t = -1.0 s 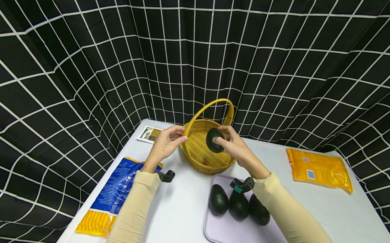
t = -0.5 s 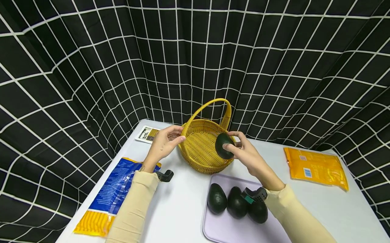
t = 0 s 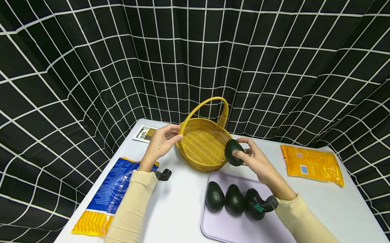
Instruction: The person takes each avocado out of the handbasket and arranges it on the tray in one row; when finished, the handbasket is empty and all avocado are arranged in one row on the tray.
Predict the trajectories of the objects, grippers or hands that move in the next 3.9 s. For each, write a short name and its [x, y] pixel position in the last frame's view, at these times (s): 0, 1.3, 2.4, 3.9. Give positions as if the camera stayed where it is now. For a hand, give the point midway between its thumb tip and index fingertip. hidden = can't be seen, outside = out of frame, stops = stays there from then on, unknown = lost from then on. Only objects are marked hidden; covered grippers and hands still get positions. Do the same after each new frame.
dark green avocado: [234, 153] [265, 177] [276, 206] hidden
right hand: [239, 146] [271, 170] [280, 197] unknown

